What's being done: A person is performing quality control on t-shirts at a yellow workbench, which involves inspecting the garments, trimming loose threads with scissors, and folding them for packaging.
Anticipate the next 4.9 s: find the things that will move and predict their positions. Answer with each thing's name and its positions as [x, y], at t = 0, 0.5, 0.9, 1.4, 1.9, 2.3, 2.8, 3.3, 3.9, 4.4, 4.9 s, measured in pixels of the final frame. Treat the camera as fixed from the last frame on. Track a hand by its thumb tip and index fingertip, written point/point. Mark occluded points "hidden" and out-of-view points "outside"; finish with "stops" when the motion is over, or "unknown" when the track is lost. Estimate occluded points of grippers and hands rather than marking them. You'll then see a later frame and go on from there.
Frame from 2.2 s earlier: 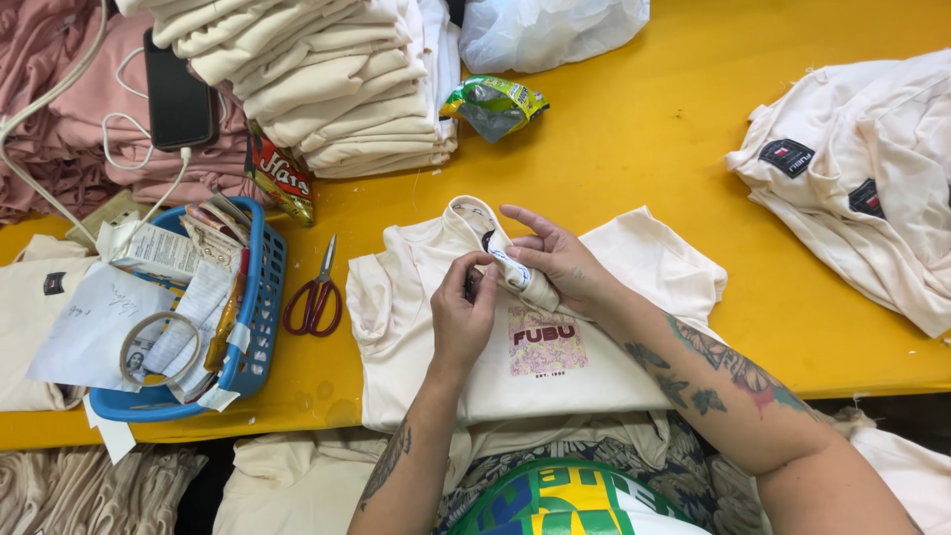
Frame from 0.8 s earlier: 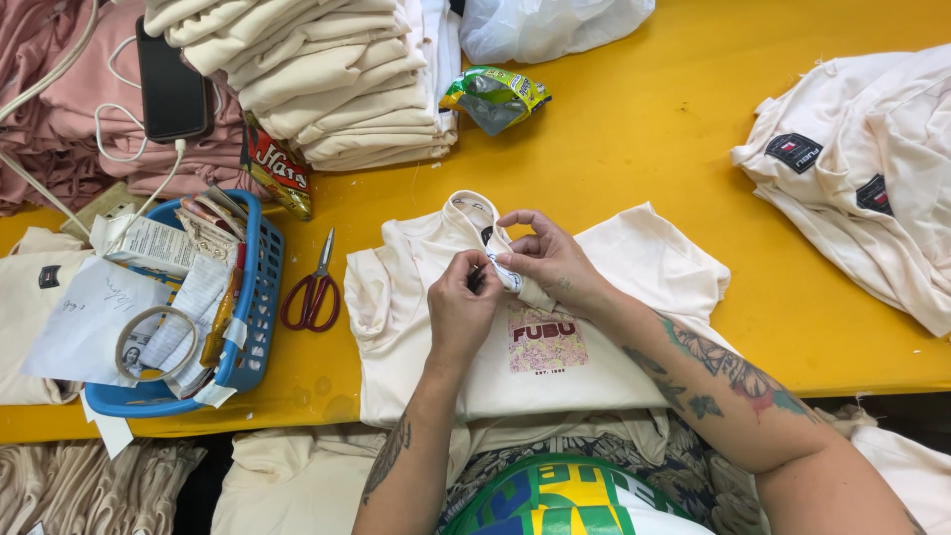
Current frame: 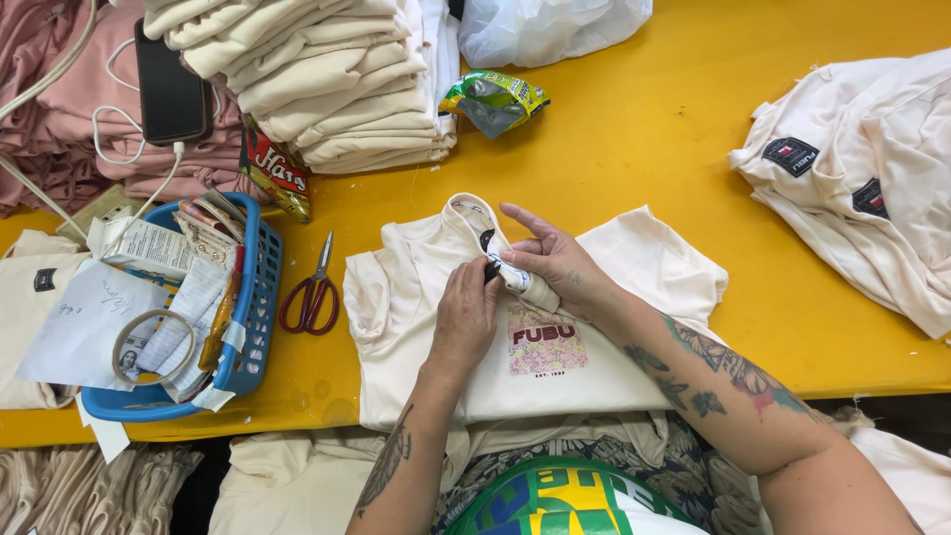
black thread snips: [489, 272] [488, 270] [490, 269] [482, 264] [465, 285] [474, 288] [469, 283] [489, 270] stops

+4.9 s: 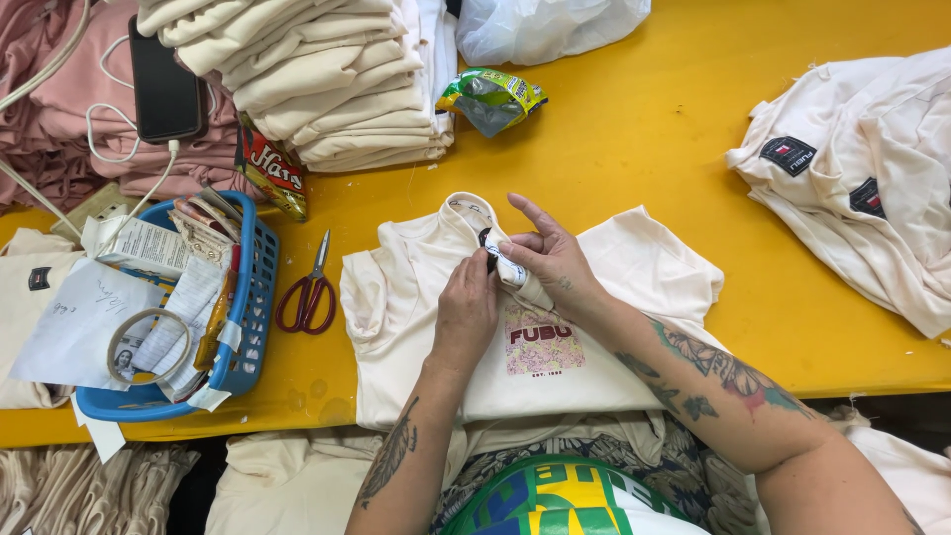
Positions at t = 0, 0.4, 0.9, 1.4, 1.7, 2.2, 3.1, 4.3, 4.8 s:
black thread snips: [490, 265] [487, 264] [494, 267] [485, 263] [487, 264] [482, 263] [493, 264] [461, 285] [469, 289]
left hand: [490, 269]/[489, 249] [493, 268]/[487, 246] [494, 272]/[494, 250] [487, 266]/[485, 246] [486, 267]/[486, 246] [486, 266]/[484, 246] [497, 270]/[491, 247] [479, 267]/[487, 269] [488, 273]/[487, 271]

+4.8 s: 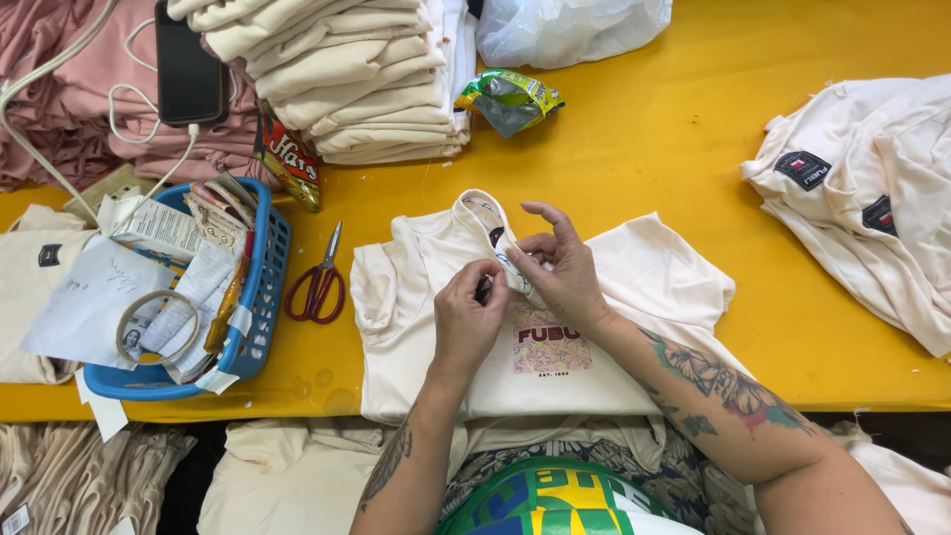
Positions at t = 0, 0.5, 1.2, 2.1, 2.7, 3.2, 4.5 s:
black thread snips: [483, 288] [485, 290] [478, 292] [480, 295] [487, 302] [479, 280] [505, 273]
left hand: [502, 273]/[502, 272] [502, 271]/[503, 267] [492, 279]/[499, 269] [498, 281]/[499, 277] [508, 291]/[511, 287] [489, 282]/[486, 255] [505, 274]/[508, 267]

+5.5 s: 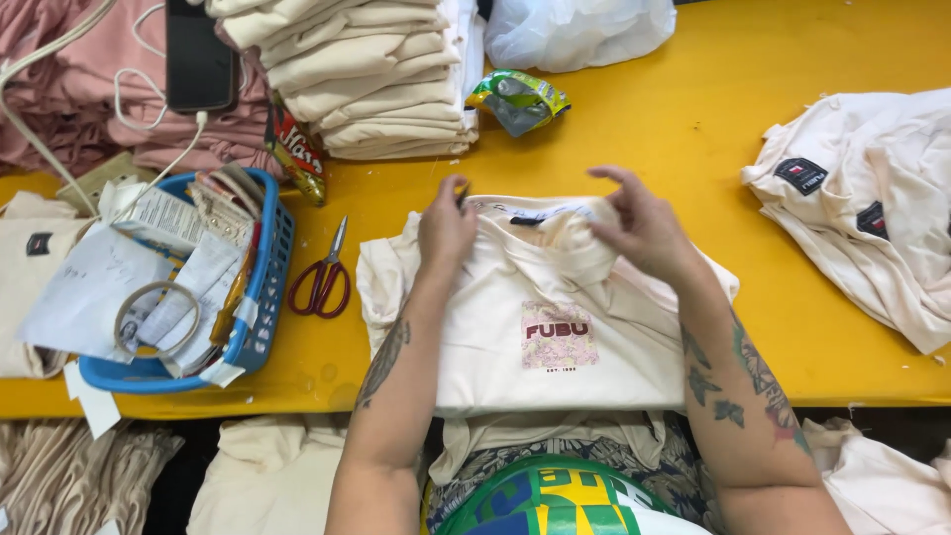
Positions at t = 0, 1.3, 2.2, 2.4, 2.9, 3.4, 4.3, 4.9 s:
cream FUBU t-shirt: [547, 309] [559, 338] [557, 341] [554, 335] [558, 328] [559, 328] [557, 331] [550, 326]
black thread snips: [461, 196] [435, 409] [505, 375] [546, 362] [605, 345] [597, 348] [592, 367] [500, 356]
left hand: [474, 206]/[461, 177] [460, 391]/[453, 374] [517, 387]/[524, 338] [550, 371]/[563, 333] [601, 353]/[608, 327] [602, 360]/[603, 329] [601, 381]/[596, 350] [527, 369]/[513, 319]
right hand: [594, 232]/[595, 175] [650, 370]/[643, 360] [641, 347]/[667, 298] [645, 344]/[671, 293] [647, 342]/[676, 285] [630, 347]/[662, 287] [618, 349]/[653, 302] [686, 302]/[725, 277]

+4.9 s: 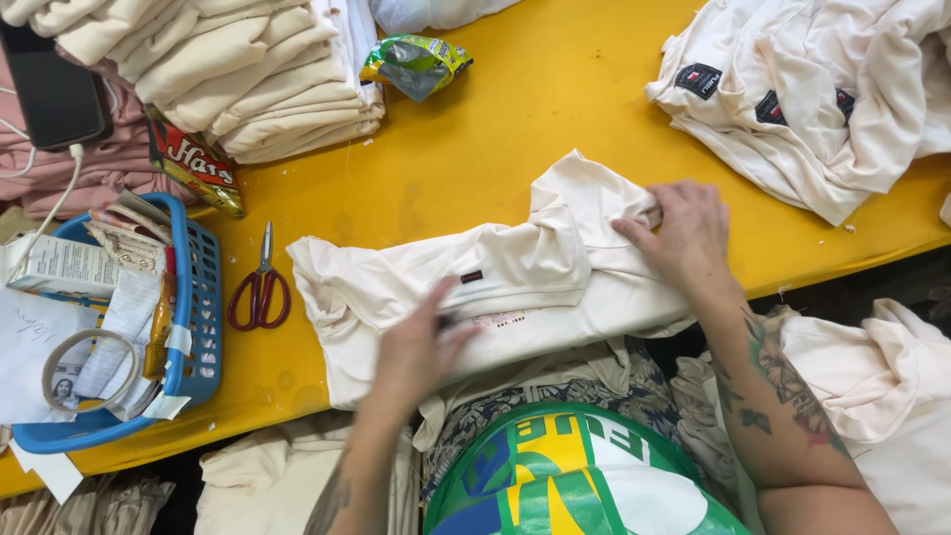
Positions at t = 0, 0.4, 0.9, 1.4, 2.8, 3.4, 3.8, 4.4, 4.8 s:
cream FUBU t-shirt: [493, 282] [477, 278] [476, 271] [476, 272] [473, 275] [471, 275] [469, 280] stops
black thread snips: [444, 322] [370, 173] [554, 275] [516, 269] [570, 261] [491, 246] [481, 255] [502, 266] [485, 257]
left hand: [472, 328]/[450, 283] [395, 176]/[379, 138] [579, 277]/[578, 266] [552, 274]/[539, 258] [574, 271]/[580, 234] [522, 236]/[520, 219] [509, 241]/[505, 217] [545, 263]/[536, 238] [522, 236]/[523, 263]
right hand: [615, 229]/[647, 196] [611, 303]/[603, 277] [599, 293]/[609, 284] [653, 249]/[653, 250] [635, 260]/[633, 258] [663, 245]/[656, 241] [676, 238]/[675, 221] [663, 251]/[665, 225] [657, 254]/[659, 227]

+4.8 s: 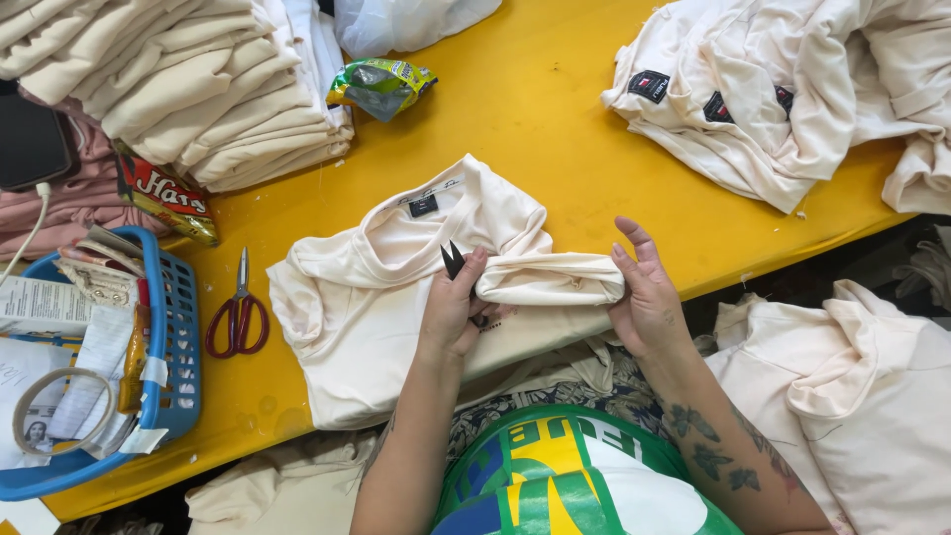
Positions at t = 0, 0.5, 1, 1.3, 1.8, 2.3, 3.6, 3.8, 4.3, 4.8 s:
cream FUBU t-shirt: [438, 290] [498, 279] [498, 279] [495, 272] [504, 273] [513, 269] [498, 273] stops
black thread snips: [455, 265] [269, 308] [279, 327] [286, 359] [326, 341] [237, 359] [359, 351] [344, 350] [358, 354] [344, 372]
left hand: [488, 242]/[492, 268] [297, 291]/[283, 279] [310, 313]/[297, 295] [314, 345]/[316, 331] [343, 326]/[345, 315] [284, 329]/[278, 326] [362, 360]/[354, 325] [349, 361]/[343, 329] [359, 364]/[352, 329] [361, 364]/[349, 337]
right hand: [622, 251]/[622, 226] [769, 170]/[779, 162] [340, 296]/[347, 281] [375, 280]/[377, 259] [405, 281]/[394, 262] [409, 282]/[396, 262] [378, 347]/[373, 337] stops

